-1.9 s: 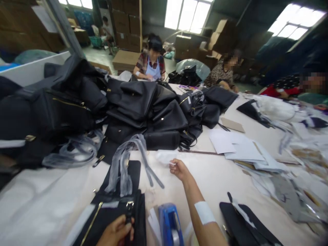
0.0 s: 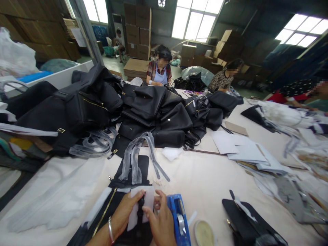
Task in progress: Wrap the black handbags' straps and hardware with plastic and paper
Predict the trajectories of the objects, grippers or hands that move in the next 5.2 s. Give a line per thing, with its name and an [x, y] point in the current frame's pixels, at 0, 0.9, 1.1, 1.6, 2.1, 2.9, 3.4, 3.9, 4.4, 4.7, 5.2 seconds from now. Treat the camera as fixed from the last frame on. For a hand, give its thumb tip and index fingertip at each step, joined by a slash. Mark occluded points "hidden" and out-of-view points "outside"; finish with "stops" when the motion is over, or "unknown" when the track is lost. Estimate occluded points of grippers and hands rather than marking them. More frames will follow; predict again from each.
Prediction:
white wrapping paper sheet: [142, 204] [140, 205] [141, 207] [143, 206] [144, 209] [144, 207] [147, 209] [148, 208] [152, 212] [156, 201] [158, 202]
left hand: [144, 190]/[149, 189] [144, 197]/[151, 192] [145, 197]/[152, 191] [148, 195]/[155, 192] [147, 197]/[153, 193] [148, 194]/[153, 194] [154, 194]/[159, 201] [152, 197]/[156, 195] [161, 198]/[163, 208] [162, 199]/[164, 202] [161, 197]/[163, 204]
right hand: [147, 206]/[155, 191] [150, 196]/[149, 195] [150, 194]/[149, 195] [152, 193]/[152, 186] [152, 191]/[149, 191] [155, 195]/[150, 190] [155, 193]/[151, 196] [154, 193]/[150, 194] [161, 194]/[160, 198] [161, 193]/[160, 197] [162, 195]/[161, 199]

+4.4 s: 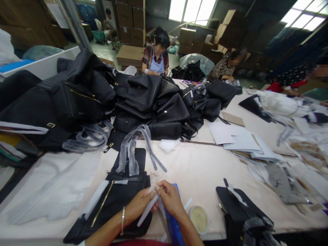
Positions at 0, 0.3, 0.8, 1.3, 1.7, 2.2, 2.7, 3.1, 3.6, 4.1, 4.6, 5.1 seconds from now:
black handbag with gold zipper: [122, 200] [123, 199] [124, 198] [123, 201] [123, 202] [126, 204] [122, 210] [123, 217] [127, 216] [120, 212] [120, 203] [119, 200]
white wrapping paper sheet: [149, 204] [153, 193] [155, 194] [160, 196] [160, 195] [155, 205] [148, 211] [150, 215] [152, 217] [149, 210] [151, 205] [149, 201]
piece of clear tape: hidden hidden hidden hidden hidden hidden hidden outside outside outside [174, 220] [158, 191]
left hand: [157, 190]/[160, 200] [158, 191]/[161, 194] [157, 190]/[160, 195] [156, 199]/[161, 198] [157, 205]/[164, 200] [163, 203]/[162, 203] [157, 205]/[156, 204] [159, 210]/[156, 207] [162, 211]/[160, 209] [158, 206]/[157, 205] [158, 199]/[157, 200] [156, 197]/[155, 199]
right hand: [158, 187]/[157, 190] [158, 185]/[157, 189] [159, 188]/[158, 190] [162, 194]/[163, 192] [164, 194]/[164, 193] [170, 199]/[169, 193] [189, 237]/[188, 241] outside outside outside unknown

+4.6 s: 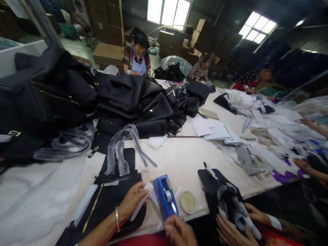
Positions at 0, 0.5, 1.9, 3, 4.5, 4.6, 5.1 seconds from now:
black handbag with gold zipper: [113, 201] [111, 198] [110, 199] [106, 205] [119, 185] [120, 188] [117, 197]
white wrapping paper sheet: [143, 196] [142, 193] [139, 192] [135, 194] [138, 185] [138, 187] [139, 190]
piece of clear tape: [165, 206] [149, 183] hidden hidden hidden hidden hidden
left hand: [150, 190]/[149, 191] [148, 187]/[147, 190] [137, 190]/[143, 198] [138, 196]/[140, 202] [141, 186]/[140, 195] [142, 187]/[141, 195] [142, 193]/[141, 199]

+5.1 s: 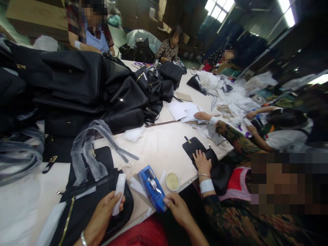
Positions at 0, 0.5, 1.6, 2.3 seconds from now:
black handbag with gold zipper: [92, 208] [89, 224] [79, 228] [87, 213]
white wrapping paper sheet: [119, 191] [117, 198] [120, 201] [123, 193]
piece of clear tape: hidden [169, 212] [154, 207] [133, 178]
left hand: [123, 193]/[124, 199] [123, 201]/[123, 204] [123, 204]/[121, 209] [120, 200]/[122, 203]
right hand: [167, 199]/[166, 203] [173, 213]/[173, 218] [198, 165]/[195, 167] [205, 166]/[197, 161]

